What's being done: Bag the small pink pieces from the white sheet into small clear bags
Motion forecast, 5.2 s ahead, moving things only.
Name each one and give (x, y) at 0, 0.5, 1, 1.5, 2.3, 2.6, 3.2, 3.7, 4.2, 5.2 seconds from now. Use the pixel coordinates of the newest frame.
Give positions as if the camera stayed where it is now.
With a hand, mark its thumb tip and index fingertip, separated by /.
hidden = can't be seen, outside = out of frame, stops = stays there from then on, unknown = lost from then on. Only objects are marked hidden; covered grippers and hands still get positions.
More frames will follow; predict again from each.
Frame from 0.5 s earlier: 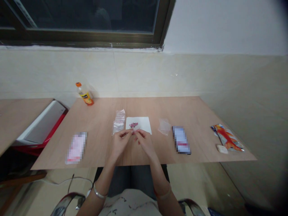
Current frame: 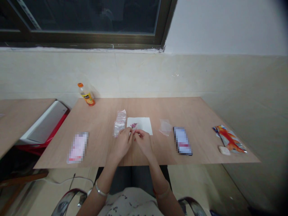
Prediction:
small clear zip bag: (134, 130) (130, 128) (131, 129) (129, 129) (126, 128) (123, 126) (123, 127) (127, 130) (122, 131) (122, 132)
left hand: (133, 133)/(136, 134) (130, 132)/(130, 135) (129, 133)/(130, 132) (129, 133)/(130, 133) (127, 132)/(126, 123) (127, 130)/(124, 121) (130, 131)/(124, 121) (131, 133)/(128, 124) (129, 134)/(124, 125) (130, 137)/(124, 126)
right hand: (135, 133)/(131, 133) (132, 133)/(129, 134) (136, 129)/(134, 130) (132, 132)/(129, 128) (128, 130)/(127, 125) (135, 126)/(134, 126) (135, 125)/(134, 126) (132, 126)/(130, 125) (142, 126)/(139, 123) (140, 125)/(139, 123)

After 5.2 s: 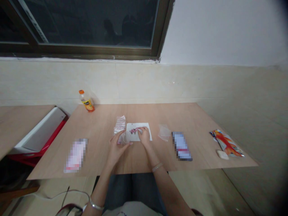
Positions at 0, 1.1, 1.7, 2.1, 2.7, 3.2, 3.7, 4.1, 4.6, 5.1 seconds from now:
small clear zip bag: (122, 137) (121, 133) (125, 133) (125, 135) (128, 136) (131, 137) (131, 137) (131, 136) (126, 136) (128, 137)
small pink piece: (138, 130) (132, 119) hidden hidden hidden hidden hidden hidden hidden hidden
left hand: (130, 142)/(125, 132) (127, 136)/(124, 126) (130, 136)/(127, 127) (129, 139)/(126, 129) (132, 141)/(128, 130) (135, 143)/(133, 131) (134, 143)/(133, 130) (134, 142)/(131, 130) (130, 142)/(127, 130) (131, 143)/(128, 131)
right hand: (140, 130)/(138, 129) (132, 119)/(132, 119) (139, 126)/(137, 125) (138, 130)/(137, 129) (141, 126)/(140, 126) (134, 134)/(133, 133) (139, 131)/(137, 129) (139, 131)/(138, 130) (136, 132)/(135, 131) (140, 130)/(139, 130)

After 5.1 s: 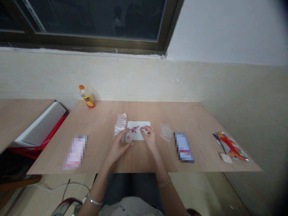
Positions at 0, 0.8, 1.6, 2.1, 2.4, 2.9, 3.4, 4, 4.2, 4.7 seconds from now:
small pink piece: (140, 128) (139, 132) (136, 135) hidden hidden hidden hidden hidden hidden hidden
small pink piece: hidden hidden hidden hidden (138, 129) (139, 127) (131, 131) hidden hidden hidden
right hand: (142, 129)/(141, 129) (140, 133)/(139, 132) (137, 136)/(135, 134) (142, 129)/(140, 128) (139, 129)/(137, 127) (140, 127)/(139, 127) (133, 131)/(133, 130) (139, 127)/(138, 126) (139, 128)/(138, 128) (135, 130)/(134, 130)

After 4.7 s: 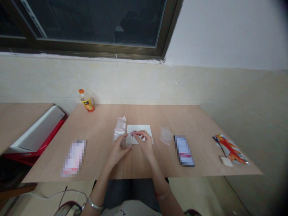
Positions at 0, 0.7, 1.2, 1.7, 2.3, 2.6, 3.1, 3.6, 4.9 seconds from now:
small clear zip bag: (128, 140) (123, 144) (126, 149) (138, 179) hidden hidden (152, 164) (135, 153) (119, 136)
left hand: (131, 147)/(128, 135) (130, 146)/(125, 135) (130, 147)/(125, 138) (136, 152)/(130, 141) (137, 147)/(136, 151) (134, 143)/(135, 145) (135, 143)/(136, 144) (129, 144)/(130, 145) (116, 136)/(114, 132)
right hand: (135, 135)/(134, 134) (137, 136)/(136, 135) (133, 140)/(132, 138) (134, 152)/(133, 153) (146, 148)/(145, 142) (146, 144)/(145, 145) (139, 143)/(138, 144) (134, 143)/(132, 145) (125, 137)/(126, 133)

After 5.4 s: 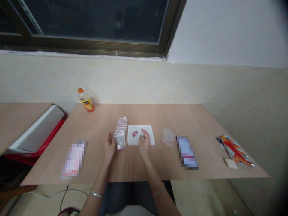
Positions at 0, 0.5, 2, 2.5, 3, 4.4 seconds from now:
small clear zip bag: (168, 136) (168, 136) (132, 145) (131, 143) (132, 139) (125, 140)
left hand: (115, 137)/(111, 132) (129, 141)/(127, 133) (132, 144)/(134, 143) (132, 143)/(132, 145) (131, 146)/(132, 145) (128, 141)/(125, 132)
right hand: (141, 136)/(141, 129) (166, 141)/(166, 138) (135, 143)/(133, 145) (134, 144)/(132, 147) (135, 146)/(131, 144) (135, 135)/(134, 134)

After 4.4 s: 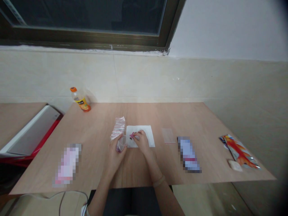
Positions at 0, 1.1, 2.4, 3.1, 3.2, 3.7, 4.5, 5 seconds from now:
small clear zip bag: (122, 143) hidden (123, 145) (123, 140) (123, 141) (125, 144) (128, 144) (126, 141)
right hand: (133, 136)/(132, 135) (135, 137)/(133, 135) (137, 135)/(135, 134) (137, 135)/(136, 134) (137, 135)/(135, 134) (139, 135)/(138, 135) (139, 133)/(137, 132) (137, 134)/(135, 132)

